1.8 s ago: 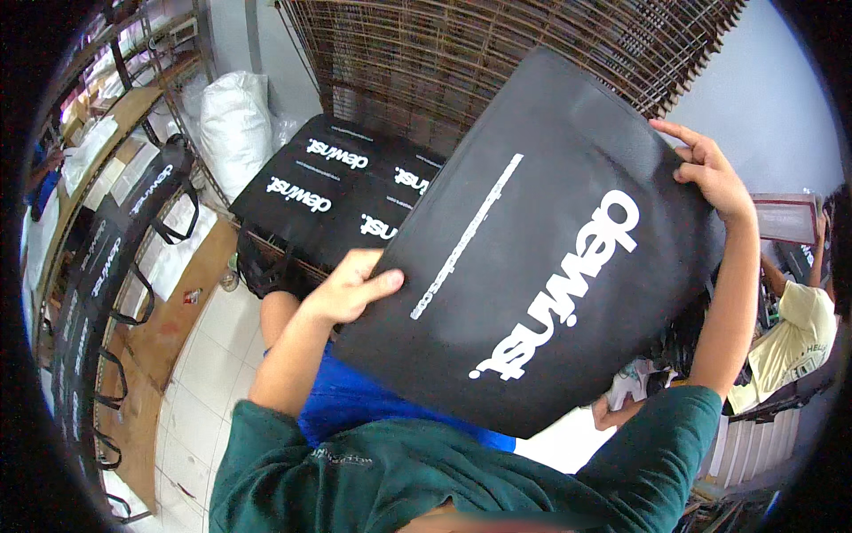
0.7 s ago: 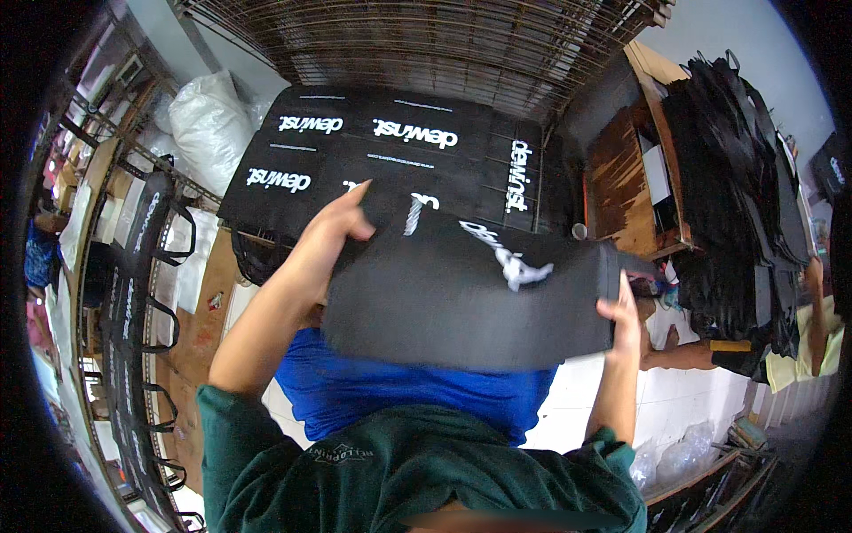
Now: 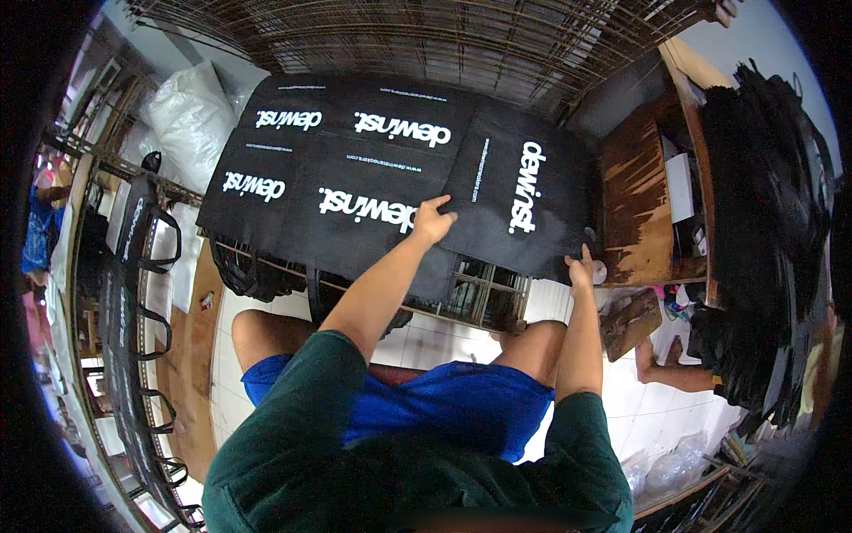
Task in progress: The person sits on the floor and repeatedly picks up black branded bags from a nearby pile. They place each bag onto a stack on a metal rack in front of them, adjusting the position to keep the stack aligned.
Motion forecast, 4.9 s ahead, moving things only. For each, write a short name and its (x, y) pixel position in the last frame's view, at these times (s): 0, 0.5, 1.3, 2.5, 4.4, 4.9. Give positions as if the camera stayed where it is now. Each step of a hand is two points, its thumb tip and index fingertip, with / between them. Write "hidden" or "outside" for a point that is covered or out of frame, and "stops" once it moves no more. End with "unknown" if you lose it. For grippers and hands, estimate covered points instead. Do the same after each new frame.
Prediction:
black dewinst tote bag: (522, 189) (508, 183) stops
metal wire rack tray: hidden hidden hidden (430, 178) (350, 196) (350, 196)
black dewinst tote bag: hidden hidden hidden hidden (198, 221) (178, 166)
left hand: (447, 215)/(444, 203) (436, 224)/(436, 210) (374, 127)/(368, 113) (268, 157)/(279, 140) (193, 323)/(206, 295) (165, 257)/(171, 235)
right hand: (566, 257)/(582, 242) (561, 245)/(576, 232) (558, 242)/(573, 228) (741, 411)/(754, 385) (195, 105)/(178, 78) (184, 80)/(168, 52)

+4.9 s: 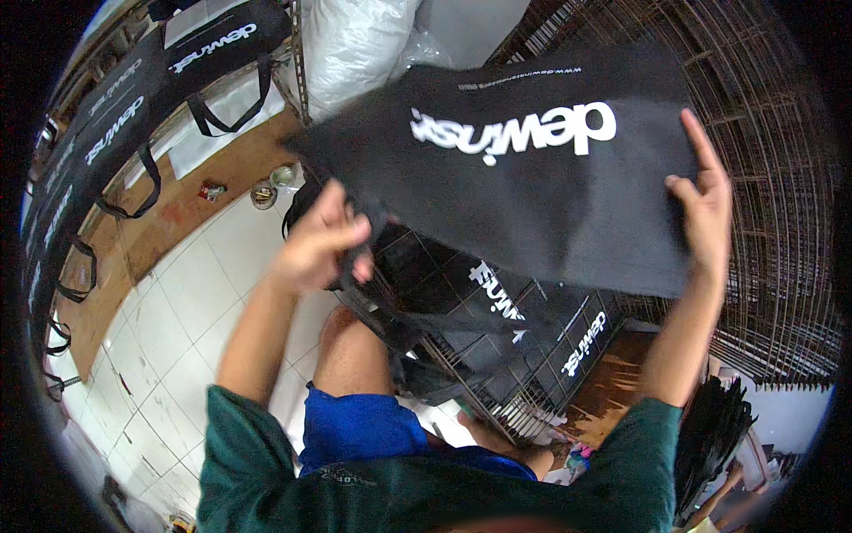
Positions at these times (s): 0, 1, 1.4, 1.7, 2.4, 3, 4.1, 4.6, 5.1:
black dewinst tote bag: (519, 160) (481, 141) (478, 142) (479, 142) (485, 140) stops
black dewinst tote bag: hidden hidden hidden hidden hidden hidden (724, 486) (729, 527) hidden
left hand: (366, 221)/(373, 178) (405, 122)/(385, 101) (398, 131)/(378, 111) (394, 136)/(375, 117) (373, 167)/(337, 136) (359, 368)/(361, 338) (446, 446)/(459, 427) (535, 482)/(548, 455) (606, 460)/(610, 499)
right hand: (671, 182)/(683, 115) (520, 199)/(538, 195) (518, 198)/(535, 196) (520, 200)/(537, 197) (523, 212)/(545, 207) (574, 386)/(591, 379) outside/(671, 532) unknown

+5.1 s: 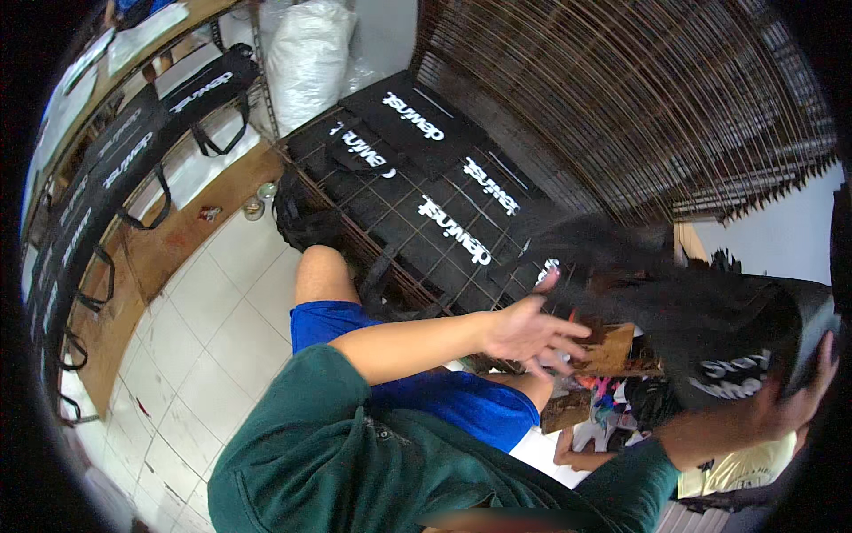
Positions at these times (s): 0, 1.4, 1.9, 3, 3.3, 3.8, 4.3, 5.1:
left hand: (545, 269)/(590, 334) (294, 171)/(286, 152) (294, 164)/(288, 148) (295, 156)/(282, 139) (357, 192)/(345, 165) (429, 343)/(437, 311) (411, 333)/(417, 308) (424, 344)/(424, 327)

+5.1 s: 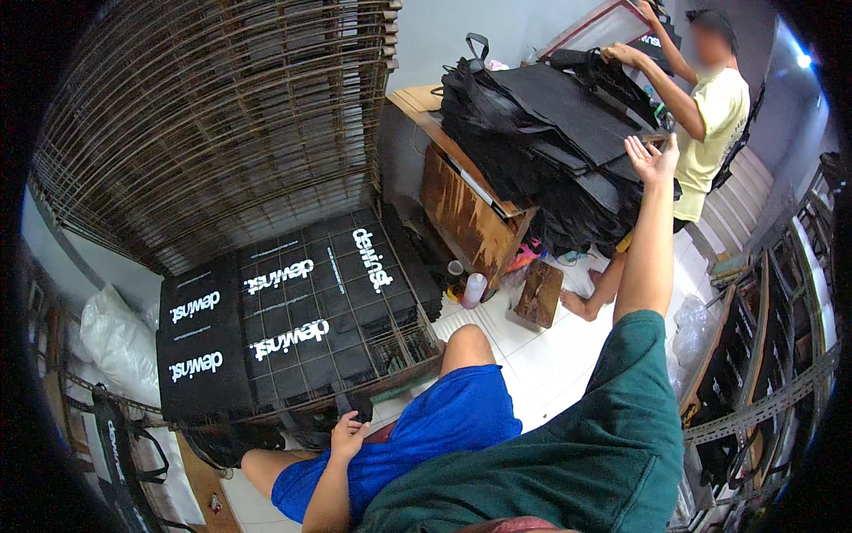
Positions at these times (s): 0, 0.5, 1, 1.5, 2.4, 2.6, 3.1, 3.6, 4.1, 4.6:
black dewinst tote bag: (612, 73) (599, 70) (497, 112) (276, 253) (268, 296) (276, 289) (278, 289) (278, 288) stops
left hand: (367, 425)/(355, 414) (378, 418)/(366, 407) (381, 342)/(433, 334) (302, 407)/(352, 364) (244, 372)/(242, 356) (259, 359)/(249, 348) (258, 349)/(250, 351) (259, 349)/(248, 351) (264, 353)/(249, 349) (263, 364)/(240, 344)
right hand: (670, 134)/(645, 147) (654, 62)/(651, 55) unknown

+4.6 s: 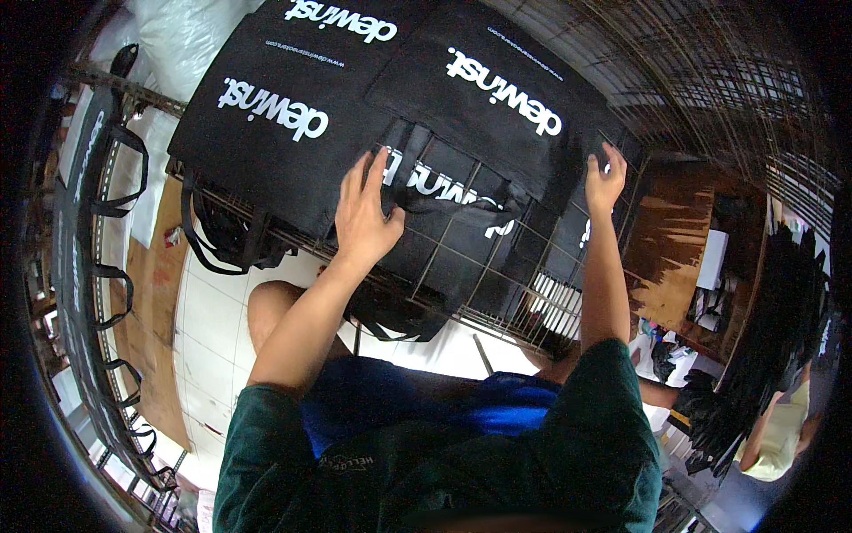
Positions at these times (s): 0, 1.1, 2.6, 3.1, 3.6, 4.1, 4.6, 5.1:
left hand: (396, 207)/(386, 152) (474, 285)/(480, 226) (494, 367)/(515, 317) (459, 397)/(463, 360) (456, 387)/(459, 347) (443, 367)/(437, 331) (451, 371)/(448, 339) (613, 422)/(616, 390)
right hand: (593, 158)/(604, 147) (553, 376)/(561, 365) (558, 370)/(566, 360) (597, 401)/(615, 388) (727, 481)/(740, 466) (764, 448)/(759, 431) (754, 456)/(753, 416) unknown

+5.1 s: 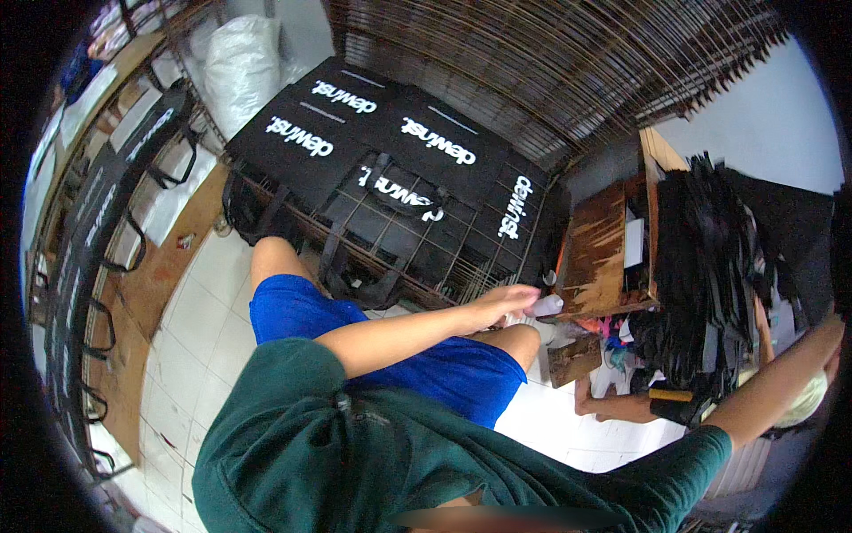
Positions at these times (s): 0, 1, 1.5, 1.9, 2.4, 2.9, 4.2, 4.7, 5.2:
black dewinst tote bag: (785, 240) (426, 114) (394, 211) (399, 198) (397, 201) (396, 198) (403, 198) stops
left hand: (531, 297)/(535, 294) (325, 182)/(337, 186) (339, 233)/(332, 224) (340, 216)/(325, 191) (338, 223)/(316, 210) (337, 225)/(306, 208) (337, 224)/(305, 205) (422, 360)/(428, 333) (412, 348)/(407, 341)
right hand: (814, 214)/(800, 179) (528, 170)/(559, 137) (459, 243)/(482, 226) (463, 236)/(486, 219) (461, 243)/(480, 229) (461, 244)/(470, 235) (482, 273)/(490, 261) (501, 302)/(509, 292) (680, 336)/(692, 320)

